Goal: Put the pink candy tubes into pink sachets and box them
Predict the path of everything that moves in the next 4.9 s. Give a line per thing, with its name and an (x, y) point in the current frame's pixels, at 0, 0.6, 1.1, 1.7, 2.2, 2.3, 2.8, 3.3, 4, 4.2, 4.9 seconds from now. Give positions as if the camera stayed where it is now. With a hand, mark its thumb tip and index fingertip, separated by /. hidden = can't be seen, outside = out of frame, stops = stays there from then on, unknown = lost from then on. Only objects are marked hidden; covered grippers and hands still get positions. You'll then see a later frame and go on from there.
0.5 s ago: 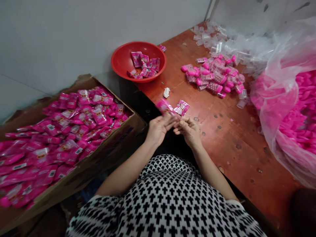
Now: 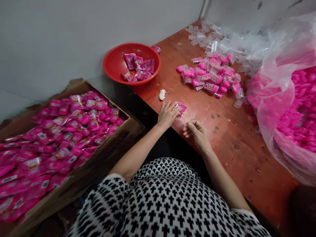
pink printed sachet: (181, 109) (185, 109) (182, 108) (168, 112) (172, 112) (171, 113) (167, 112) (171, 111) (178, 109) (180, 109) (182, 109)
pink printed sachet: hidden hidden (187, 117) (180, 109) stops
pink-capped candy tube: hidden hidden hidden hidden hidden hidden (208, 96) (183, 123) (182, 121) (182, 120) (182, 119)
small pink and clear sachet: hidden hidden hidden (199, 91) (193, 103) stops
left hand: (180, 114)/(182, 109) (180, 113)/(179, 106) (183, 113)/(181, 115) (169, 110)/(165, 113) (170, 112)/(168, 115) (170, 112)/(168, 114) (167, 110)/(166, 112) (170, 108)/(170, 110) (180, 110)/(178, 111) (183, 113)/(180, 117) (187, 117)/(184, 122)
right hand: (189, 123)/(188, 125) (185, 110)/(187, 106) (183, 110)/(185, 107) (203, 86)/(208, 84) (210, 86)/(211, 91) (206, 88)/(210, 92) (211, 98)/(211, 97) (182, 127)/(183, 127) (181, 124)/(182, 126) stops

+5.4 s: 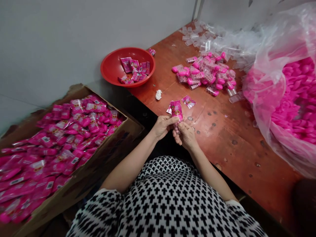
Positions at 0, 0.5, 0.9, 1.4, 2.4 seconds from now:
pink printed sachet: (176, 111) (176, 113) (172, 114) (120, 111) hidden
pink printed sachet: (170, 109) (170, 109) (170, 109) (170, 109) (178, 105)
pink-capped candy tube: (177, 119) (177, 120) (174, 120) (120, 111) hidden
left hand: (181, 118)/(178, 124) (181, 121)/(177, 130) (177, 122)/(176, 126) (121, 118)/(137, 114) (177, 112)/(175, 105)
right hand: (179, 122)/(176, 128) (178, 124)/(176, 129) (178, 128)/(177, 127) (172, 123)/(172, 126) (180, 106)/(183, 102)

